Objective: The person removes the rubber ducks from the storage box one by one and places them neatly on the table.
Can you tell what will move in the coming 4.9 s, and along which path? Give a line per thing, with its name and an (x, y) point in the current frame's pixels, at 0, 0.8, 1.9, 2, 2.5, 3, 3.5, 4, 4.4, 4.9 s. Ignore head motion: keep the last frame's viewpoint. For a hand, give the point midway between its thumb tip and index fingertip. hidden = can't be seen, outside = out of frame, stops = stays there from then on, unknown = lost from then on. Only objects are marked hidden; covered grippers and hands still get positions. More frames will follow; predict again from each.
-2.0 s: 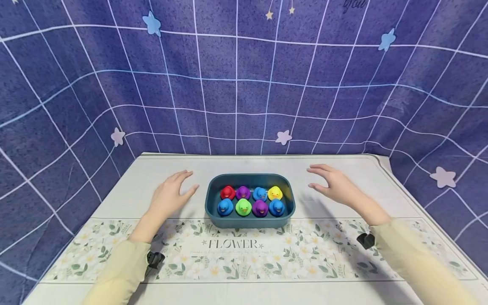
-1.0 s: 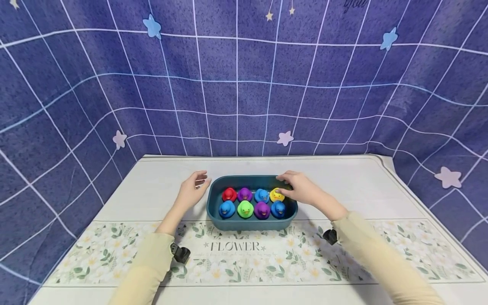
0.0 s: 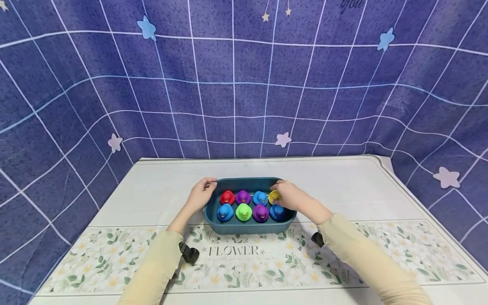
yellow rubber duck: (274, 197) (273, 197) (272, 192) (272, 192) (273, 191) (279, 187) (289, 185) (294, 188) (295, 193) (294, 197)
right hand: (267, 196) (267, 198) (264, 191) (264, 191) (267, 190) (274, 186) (284, 184) (290, 186) (291, 191) (291, 195)

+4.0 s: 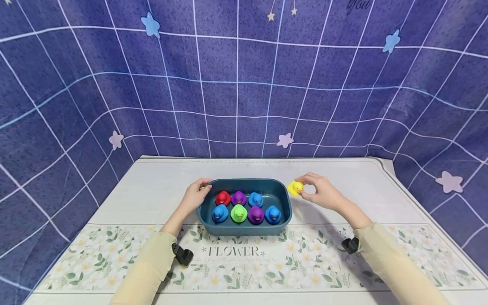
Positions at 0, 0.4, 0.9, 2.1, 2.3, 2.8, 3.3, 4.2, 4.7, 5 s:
yellow rubber duck: (296, 189) (297, 194) (296, 199) stops
right hand: (292, 187) (293, 192) (293, 196) (294, 196) (293, 191) (282, 186) (265, 188) (249, 196) stops

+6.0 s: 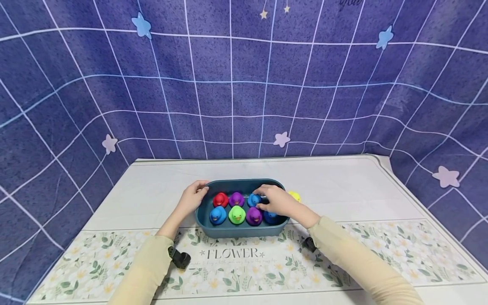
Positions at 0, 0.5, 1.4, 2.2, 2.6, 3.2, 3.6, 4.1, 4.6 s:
blue rubber duck: (254, 201) (255, 199) (259, 195) (273, 189) (282, 188) (293, 187) (298, 190) (305, 192) (308, 194)
right hand: (249, 200) (249, 199) (254, 195) (269, 190) (277, 188) (288, 186) (295, 189) (302, 190) (305, 192)

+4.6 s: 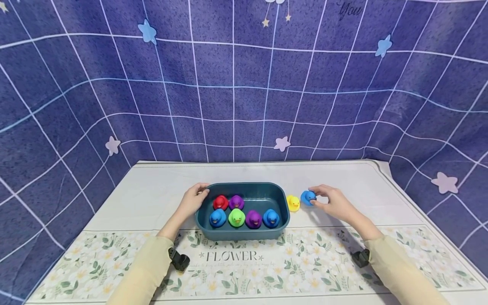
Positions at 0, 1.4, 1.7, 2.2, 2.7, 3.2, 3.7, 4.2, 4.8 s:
right hand: (305, 196) (304, 198) (301, 197) (287, 191) (268, 191) (256, 194) (245, 196) (233, 198) (230, 201)

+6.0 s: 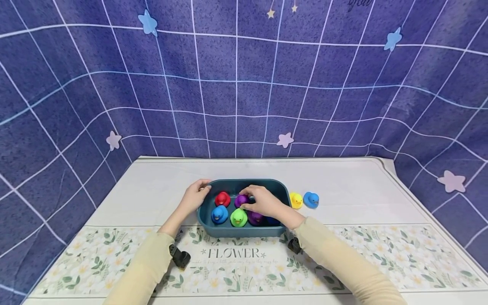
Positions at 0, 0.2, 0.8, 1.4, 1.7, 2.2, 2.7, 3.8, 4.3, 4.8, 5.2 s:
purple rubber duck: (242, 201) (241, 201) (242, 200) (249, 199) (254, 198) (263, 197) (274, 195) (291, 191) (303, 193) (311, 195) (317, 194)
right hand: (235, 201) (235, 201) (235, 200) (242, 197) (247, 196) (258, 194) (268, 193) (288, 191) (299, 193) (308, 193) (315, 191)

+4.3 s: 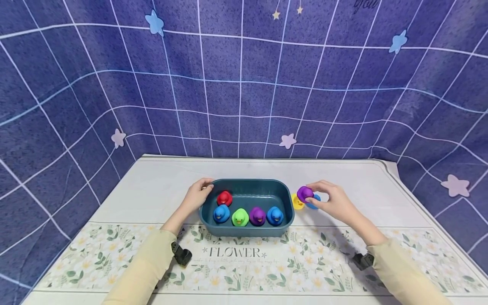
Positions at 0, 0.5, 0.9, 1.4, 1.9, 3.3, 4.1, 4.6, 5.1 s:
purple rubber duck: (305, 194) (314, 196) (320, 195) (327, 195) (330, 197) stops
right hand: (301, 194) (310, 194) (317, 192) (324, 192) (327, 195) (329, 198) (327, 185) (306, 189) (288, 191)

